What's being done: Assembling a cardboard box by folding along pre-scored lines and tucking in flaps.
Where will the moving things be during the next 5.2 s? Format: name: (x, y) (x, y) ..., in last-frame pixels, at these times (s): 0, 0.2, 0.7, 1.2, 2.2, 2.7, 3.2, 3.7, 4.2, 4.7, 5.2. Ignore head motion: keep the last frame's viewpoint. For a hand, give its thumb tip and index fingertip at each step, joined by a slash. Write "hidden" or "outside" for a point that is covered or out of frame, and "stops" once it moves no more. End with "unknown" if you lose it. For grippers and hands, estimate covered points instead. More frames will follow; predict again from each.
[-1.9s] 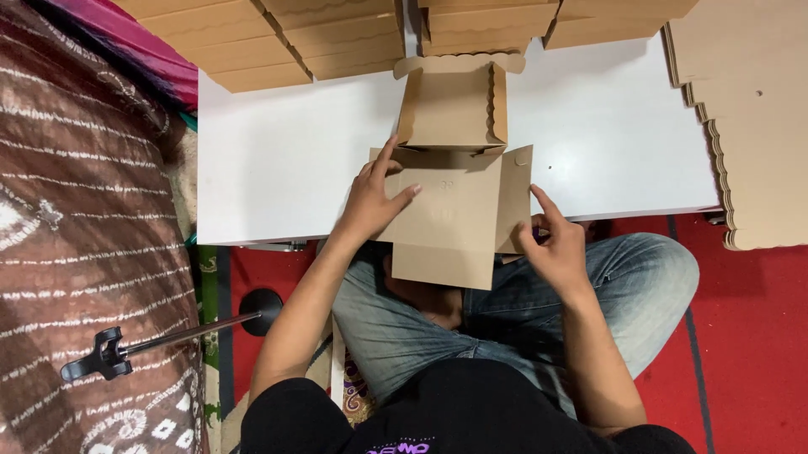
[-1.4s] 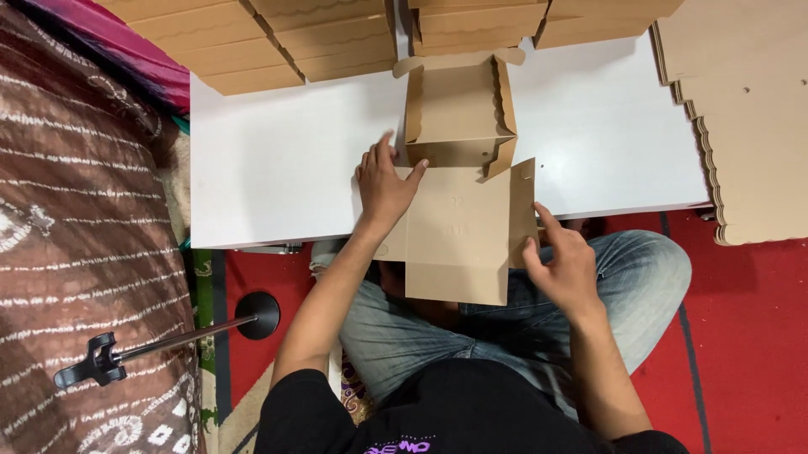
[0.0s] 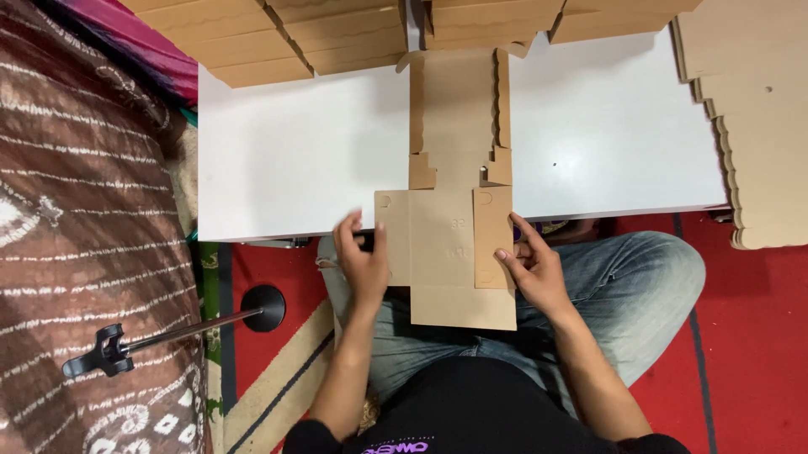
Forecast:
brown cardboard box blank with scalloped lid: (461, 184) (460, 184) (465, 186) (472, 190) (479, 194) (478, 194) (480, 198) (479, 204) (475, 206) (478, 207) (482, 208)
left hand: (381, 223)/(361, 213) (372, 251)/(390, 248) (432, 253)/(414, 221) (425, 242)/(428, 264) (426, 282)/(428, 304) (423, 277)/(422, 285) (423, 268)/(431, 276) (434, 271)/(434, 277) (430, 273)/(431, 267) (435, 272)/(433, 253) (433, 264)/(431, 282)
right hand: (503, 252)/(515, 217) (504, 252)/(517, 215) (504, 260)/(526, 216) (518, 250)/(511, 253) (501, 301)/(515, 307) (507, 286)/(514, 284) (522, 278)/(520, 294) (519, 275)/(518, 292) (534, 264)/(524, 285) (538, 258)/(533, 274) (542, 258)/(538, 274)

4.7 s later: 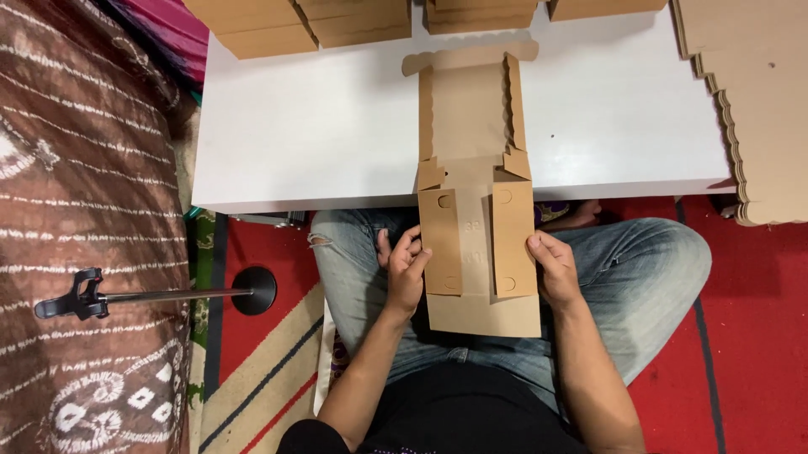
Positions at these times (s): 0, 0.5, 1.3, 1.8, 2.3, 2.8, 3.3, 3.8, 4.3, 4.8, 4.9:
brown cardboard box blank with scalloped lid: (475, 183) (478, 180) (473, 196) (476, 199) (481, 210) (481, 217) (480, 221) stops
left hand: (428, 248)/(427, 229) (425, 234)/(422, 253) (420, 228)/(425, 254) (423, 234)/(431, 244) (440, 235)/(436, 221) (433, 234)/(438, 239) (427, 228)/(440, 248) (435, 230)/(442, 236) (434, 236)/(437, 231) (436, 241)/(438, 239) (433, 238)/(437, 239)
right hand: (535, 237)/(529, 255) (539, 237)/(534, 255) (518, 245)/(519, 230) (542, 234)/(531, 250) (533, 241)/(532, 239) (534, 244)/(539, 233) (545, 236)/(533, 249) (546, 231)/(538, 242) (539, 231)/(534, 225) (540, 235)/(538, 233) (542, 231)/(538, 232)

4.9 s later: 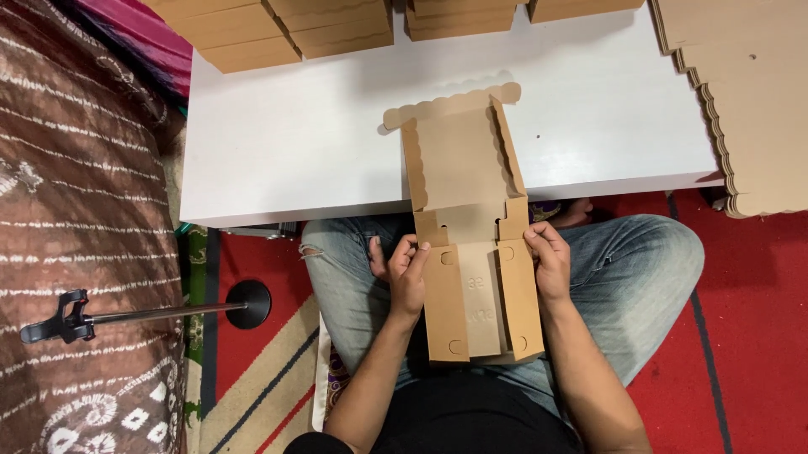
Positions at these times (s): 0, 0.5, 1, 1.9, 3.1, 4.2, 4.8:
brown cardboard box blank with scalloped lid: (470, 231) (467, 236) (467, 242) (466, 253) (470, 256) (468, 265) (466, 270)
left hand: (423, 244)/(427, 245) (416, 235)/(422, 240) (415, 238)/(421, 254) (409, 234)/(419, 235) (412, 235)/(416, 233) stops
right hand: (532, 232)/(528, 234) (522, 232)/(522, 228) (522, 232)/(518, 238) (521, 233)/(516, 240) (528, 220)/(516, 217) (521, 227)/(516, 230) (521, 231)/(518, 225)

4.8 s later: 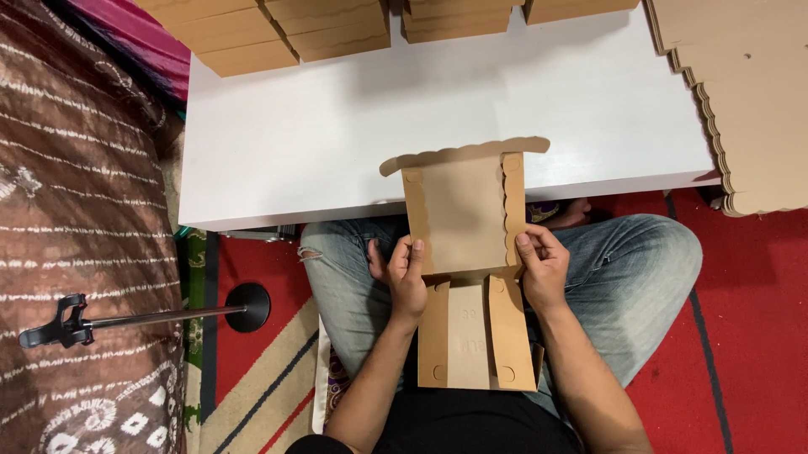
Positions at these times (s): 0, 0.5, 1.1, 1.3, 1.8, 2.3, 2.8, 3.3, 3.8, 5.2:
brown cardboard box blank with scalloped lid: (467, 272) (469, 278) (471, 280) (471, 279) (472, 284) (470, 283) (471, 289) (470, 286) (471, 294) (470, 295)
left hand: (417, 238)/(426, 243) (415, 239)/(425, 253) (421, 246)/(428, 263) (419, 241)/(428, 266) (423, 250)/(429, 246) (423, 247)/(415, 224) (425, 250)/(421, 242) (419, 242)/(423, 238) (417, 250)/(410, 225) (419, 261)/(406, 239)
right hand: (522, 233)/(519, 227) (531, 234)/(524, 234) (542, 239)/(530, 254) (531, 238)/(525, 239) (533, 245)/(528, 255) (532, 238)/(527, 230) (535, 240)/(529, 245) (537, 237)/(528, 233) (530, 241)/(537, 216) (532, 252)/(542, 223)

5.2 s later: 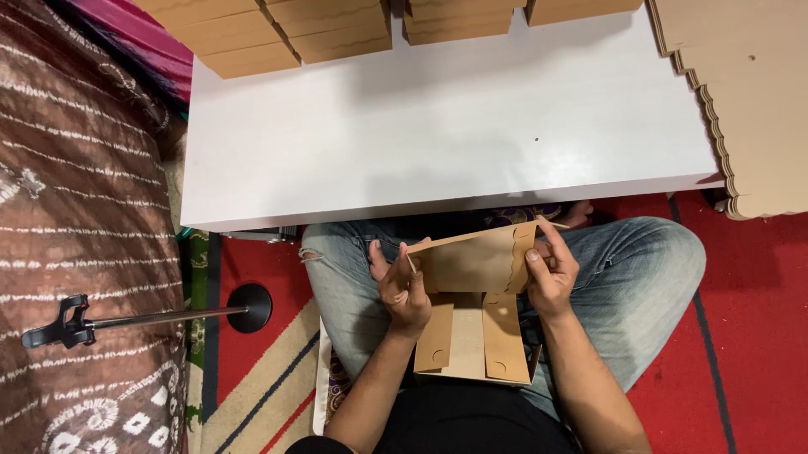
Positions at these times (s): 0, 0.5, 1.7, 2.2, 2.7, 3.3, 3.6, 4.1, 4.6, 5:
brown cardboard box blank with scalloped lid: (470, 295) (470, 297) (464, 276) (462, 275) (466, 275) (479, 280) (486, 279) (486, 275) (495, 254) (501, 238)
left hand: (418, 261)/(406, 239) (415, 260)/(409, 242) (368, 194)/(367, 189) (390, 196)/(390, 193) (403, 205)/(406, 215) (412, 217)/(426, 224) (421, 223)/(432, 229) (450, 209)/(450, 216) (452, 239)/(453, 243) (427, 269)/(417, 282)
right hand: (533, 252)/(543, 223) (537, 254)/(550, 225) (534, 165)/(513, 166) (550, 188)/(526, 214) (536, 196)/(525, 205) (552, 213)/(547, 210) (576, 223)/(552, 216) (596, 206)/(593, 203) (677, 194)/(676, 193) (703, 188)/(707, 185)

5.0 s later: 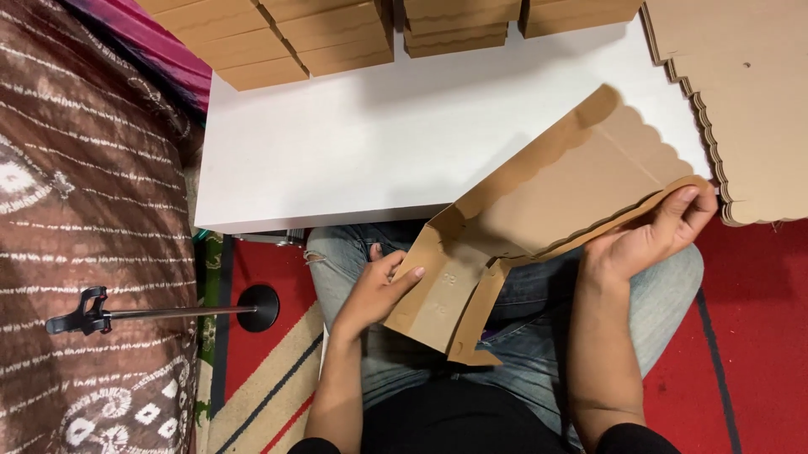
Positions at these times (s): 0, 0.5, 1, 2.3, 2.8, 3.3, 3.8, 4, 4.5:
brown cardboard box blank with scalloped lid: (492, 240) (520, 240) (513, 230) (481, 136) (470, 107) stops
left hand: (422, 269)/(413, 281) (407, 280)/(404, 272) (389, 262)/(386, 237) (398, 232)/(399, 219) (415, 228)/(412, 210) (427, 236)/(389, 209) (441, 234)/(433, 213) (444, 234)/(440, 214) (433, 228)/(418, 216)
right hand: (690, 191)/(695, 188) (747, 195)/(758, 190) (720, 188)/(723, 184) (546, 132)/(543, 147) (522, 55)/(525, 69) (522, 64)/(518, 35) (621, 119)/(621, 104) (627, 166)/(617, 162) (566, 174)/(549, 172)

